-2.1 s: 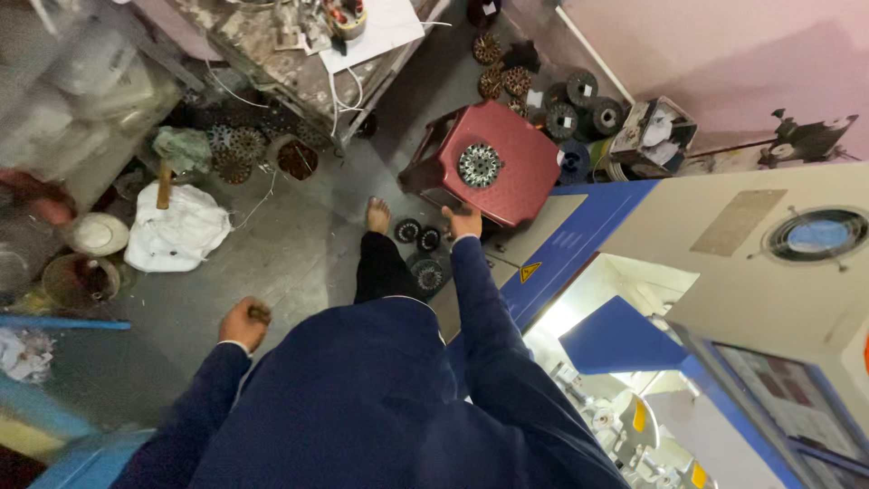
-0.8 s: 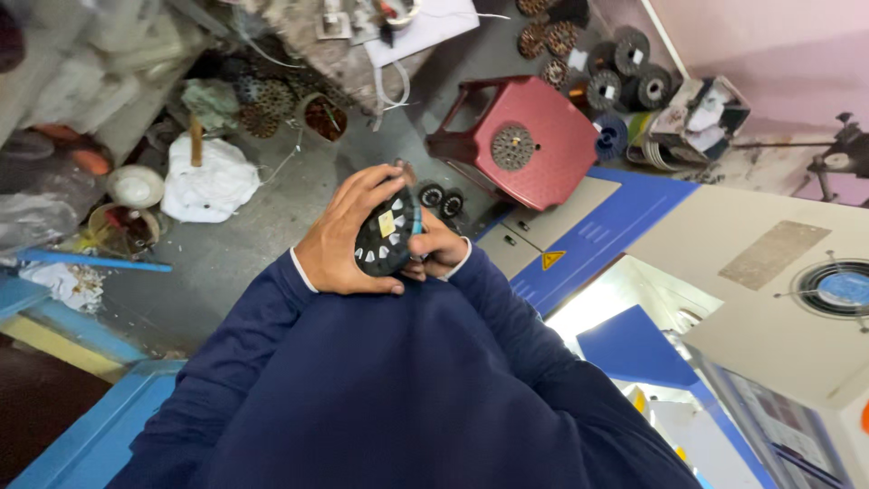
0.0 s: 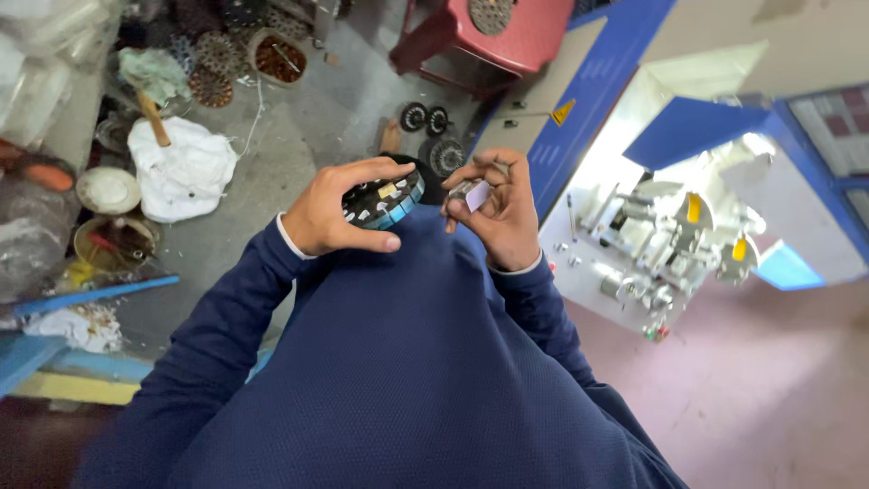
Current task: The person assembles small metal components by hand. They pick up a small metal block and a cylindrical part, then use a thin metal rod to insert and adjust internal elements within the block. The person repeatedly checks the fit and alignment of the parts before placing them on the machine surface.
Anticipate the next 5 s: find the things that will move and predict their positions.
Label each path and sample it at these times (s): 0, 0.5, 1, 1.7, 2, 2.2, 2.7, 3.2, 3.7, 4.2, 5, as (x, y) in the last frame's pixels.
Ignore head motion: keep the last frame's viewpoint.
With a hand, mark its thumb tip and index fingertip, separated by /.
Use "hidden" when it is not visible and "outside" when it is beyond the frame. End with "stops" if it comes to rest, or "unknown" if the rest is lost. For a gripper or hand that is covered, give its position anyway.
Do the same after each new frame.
black slotted stator disc: (382, 198) (453, 232) (528, 238) (547, 250) (549, 252) (549, 254) (549, 258) (545, 250) (539, 253) (524, 252) (525, 259)
silver metal block: (472, 196) (497, 248) (555, 275) (569, 271) (572, 270) (571, 273) (570, 278) (563, 267) (560, 252) (558, 261) (557, 273)
left hand: (396, 246)/(407, 169) (444, 283)/(485, 205) (505, 273)/(572, 220) (518, 272)/(596, 233) (514, 277)/(596, 237) (513, 278)/(594, 240) (509, 282)/(596, 245) (510, 270)/(591, 240) (506, 272)/(581, 244) (501, 289)/(555, 231) (494, 286)/(566, 253)
right hand: (454, 206)/(481, 163) (498, 259)/(507, 244) (544, 285)/(588, 262) (554, 278)/(582, 251) (556, 276)/(584, 253) (559, 280)/(584, 253) (556, 285)/(584, 259) (554, 272)/(575, 246) (554, 271)/(565, 243) (545, 276)/(572, 244) (546, 284)/(566, 255)

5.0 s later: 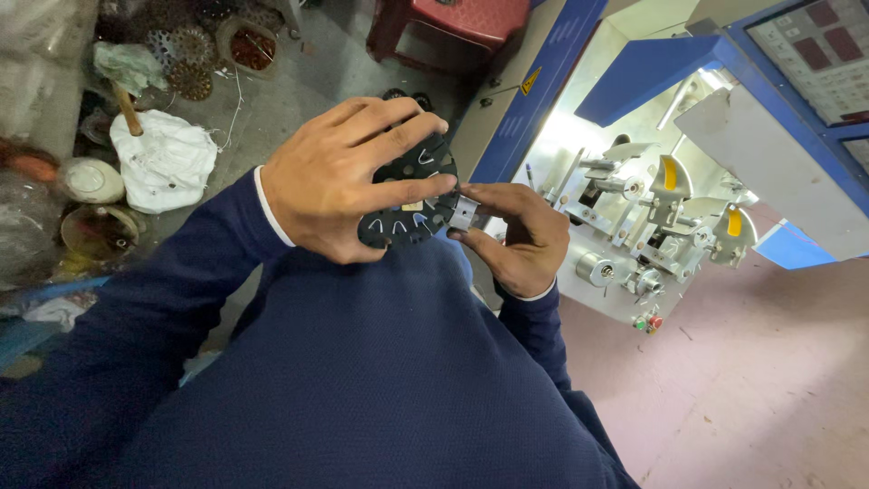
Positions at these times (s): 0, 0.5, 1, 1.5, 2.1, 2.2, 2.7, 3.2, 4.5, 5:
black slotted stator disc: (407, 190) (400, 184) (391, 146) (349, 91) (333, 42) (335, 41) (385, 48) (380, 23) outside outside
silver metal block: (468, 215) (461, 208) (444, 189) (411, 152) (420, 188) (444, 210) hidden hidden (542, 312) (578, 283)
left hand: (391, 234)/(453, 177) (382, 229)/(436, 176) (381, 198)/(398, 114) (325, 114)/(345, 33) (338, 63)/outside (348, 66)/(331, 1) (405, 81)/(391, 10) (414, 65)/outside (552, 317)/(544, 304) (589, 278)/(584, 280)
right hand: (457, 230)/(475, 192) (453, 221)/(468, 184) (440, 201)/(449, 179) (403, 161)/(414, 150) (423, 189)/(425, 184) (448, 211)/(446, 207) (451, 331)/(443, 332) (444, 351)/(439, 353) (526, 310)/(546, 315) (582, 308)/(595, 302)

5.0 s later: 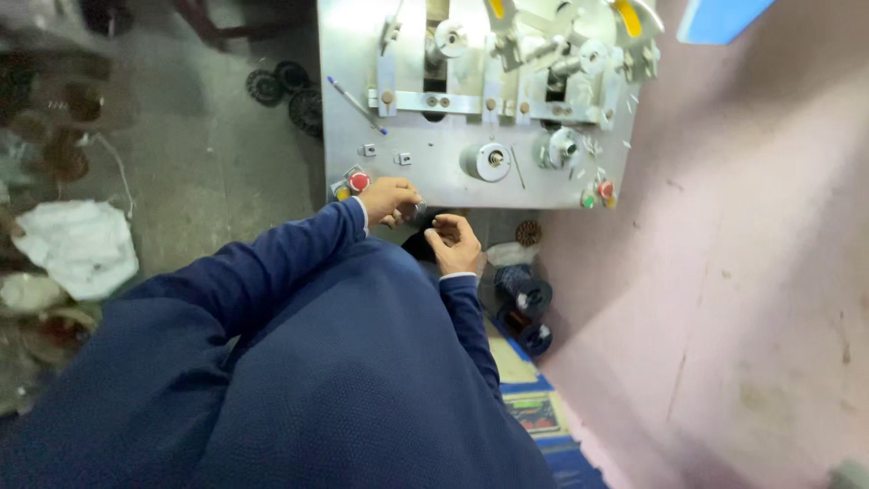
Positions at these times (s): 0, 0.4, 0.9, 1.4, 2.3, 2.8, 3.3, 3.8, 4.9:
silver metal block: (410, 208) (407, 190) hidden hidden hidden (393, 20) (379, 16) (392, 17) (410, 19)
small dark metal insert: (403, 159) (417, 130) (426, 107) (456, 83) (484, 63) (438, 20) (422, 13) (435, 13) outside
left hand: (417, 197)/(416, 201) (408, 173)/(406, 186) (412, 147)/(408, 158) (395, 87)/(397, 91) (392, 96)/(386, 91) (429, 21)/(427, 20) (420, 18)/(414, 12) (432, 20)/(423, 13) outside
right hand: (428, 231)/(440, 218) (427, 153)/(420, 140) (428, 112)/(428, 106) (473, 83)/(461, 82) (502, 76)/(489, 65) (461, 32)/(453, 29) (442, 21)/(435, 22) (453, 27)/(446, 26) (459, 9)/(462, 0)

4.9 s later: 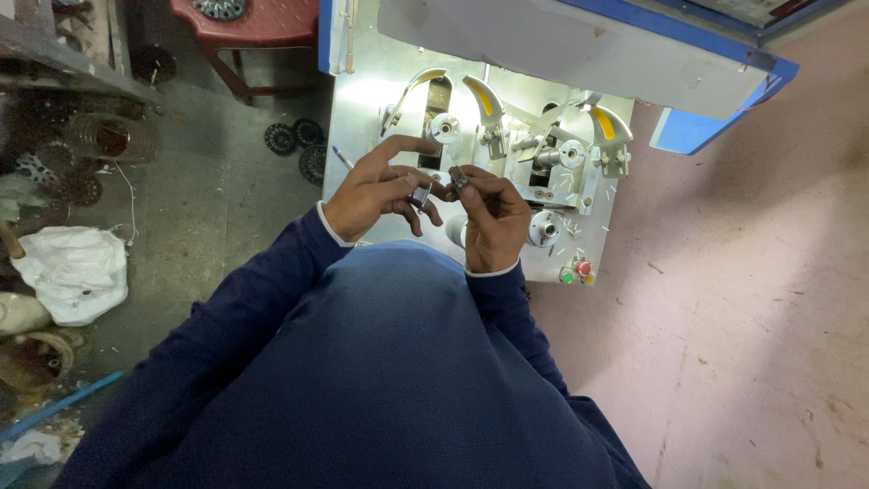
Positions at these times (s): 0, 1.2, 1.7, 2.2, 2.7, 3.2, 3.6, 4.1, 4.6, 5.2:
silver metal block: (420, 196) (442, 184) (442, 185) (440, 188) (435, 187) (437, 194) (438, 210) (438, 223) (449, 229) (446, 226)
small dark metal insert: (458, 178) (451, 184) (450, 185) (449, 188) (444, 187) (444, 200) (443, 211) (443, 224) (454, 230) (453, 229)
thin metal hex key: hidden hidden hidden hidden hidden hidden hidden (497, 232) (502, 236) (515, 248)
left hand: (415, 179)/(430, 152) (434, 174)/(434, 170) (433, 176)/(437, 172) (433, 186)/(439, 174) (431, 183)/(438, 171) (425, 191)/(428, 177) (421, 210)/(429, 196) (419, 225)/(429, 205) (427, 237)/(443, 209) (430, 237)/(437, 207)
right hand: (466, 190)/(470, 182) (452, 202)/(461, 191) (454, 198)/(459, 190) (455, 197)/(459, 196) (448, 201)/(455, 191) (446, 206)/(451, 191) (449, 226)/(452, 209) (498, 233)/(507, 228) (516, 225)/(522, 224) (519, 245)/(515, 242)

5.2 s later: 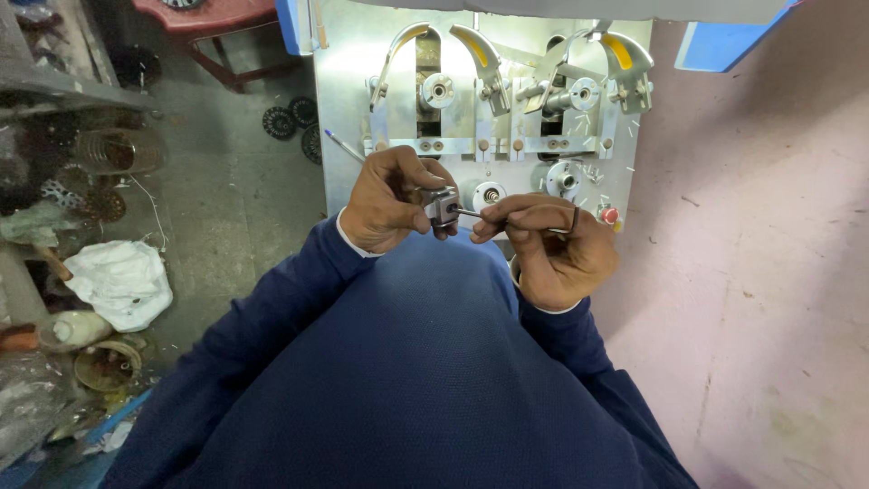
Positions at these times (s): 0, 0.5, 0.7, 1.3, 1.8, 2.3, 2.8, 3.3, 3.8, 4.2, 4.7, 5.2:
silver metal block: (441, 206) (443, 206) (444, 209) (451, 217) (460, 217) (454, 213) (451, 192) (430, 174) (443, 182) (418, 196) (405, 186) (410, 187)
small dark metal insert: (449, 208) (451, 208) (452, 211) (459, 219) (466, 217) (461, 213) (454, 195) (427, 168) (425, 183) (423, 196) (411, 188) (413, 190)
thin metal hex key: (516, 223) (512, 231) (509, 233) (505, 240) (513, 238) (511, 234) (517, 220) (510, 187) (508, 193) (486, 208) (461, 214) (440, 216)
left hand: (426, 221)/(429, 186) (431, 221)/(432, 188) (428, 223)/(434, 189) (436, 230)/(439, 196) (442, 220)/(449, 196) (437, 222)/(444, 193) (430, 165)/(462, 186) (414, 141)/(452, 174) (441, 168)/(452, 171) (390, 140)/(422, 183) (375, 121)/(405, 170) (393, 127)/(416, 169)
right hand: (520, 218)/(517, 215) (498, 218)/(498, 228) (499, 223)/(506, 225) (503, 240)/(495, 231) (498, 229)/(518, 226) (505, 227)/(503, 227) (511, 217)/(512, 209) (498, 196)/(502, 186) (512, 194)/(519, 190) (485, 208)/(491, 200) (449, 210)/(457, 204) (432, 205)/(433, 201)

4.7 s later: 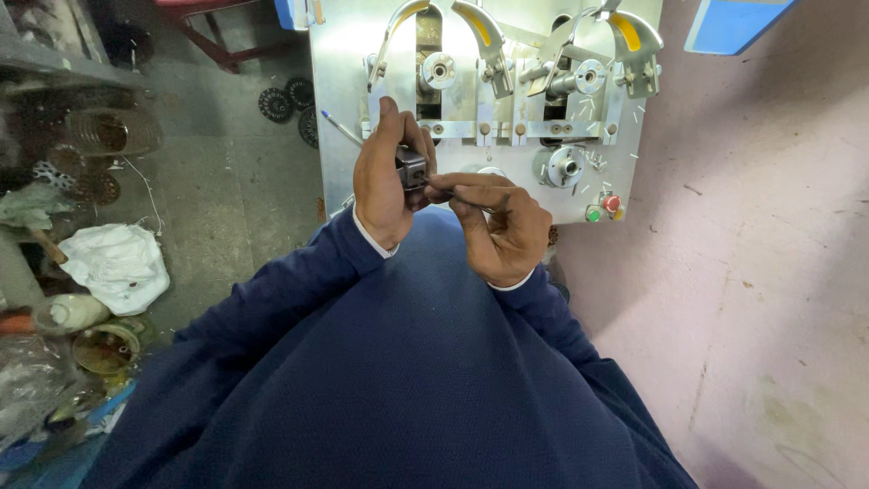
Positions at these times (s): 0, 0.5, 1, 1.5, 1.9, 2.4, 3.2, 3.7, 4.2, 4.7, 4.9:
silver metal block: (411, 170) (416, 171) (417, 173) (417, 166) (417, 166) (416, 165) (409, 150) (431, 153) (427, 162) (288, 145) (283, 165)
thin metal hex key: (470, 201) (448, 202) (454, 202) (450, 156) hidden hidden hidden hidden (459, 149) (424, 199) (392, 196)
left hand: (381, 100)/(411, 153) (399, 108)/(422, 153) (395, 107)/(424, 157) (403, 105)/(422, 150) (407, 111)/(424, 148) (415, 103)/(421, 146) (402, 84)/(417, 128) (417, 98)/(454, 128) (433, 112)/(457, 127) (273, 107)/(281, 140) (265, 133)/(279, 153)
right hand: (457, 197)/(465, 189) (440, 190)/(441, 186) (442, 193)/(455, 186) (471, 171)/(455, 143) (451, 180)/(431, 160) (450, 179)/(422, 161) (427, 173)/(428, 153) (429, 173)/(446, 134) (439, 174)/(468, 136) (423, 207)/(420, 199) (397, 206)/(394, 201)

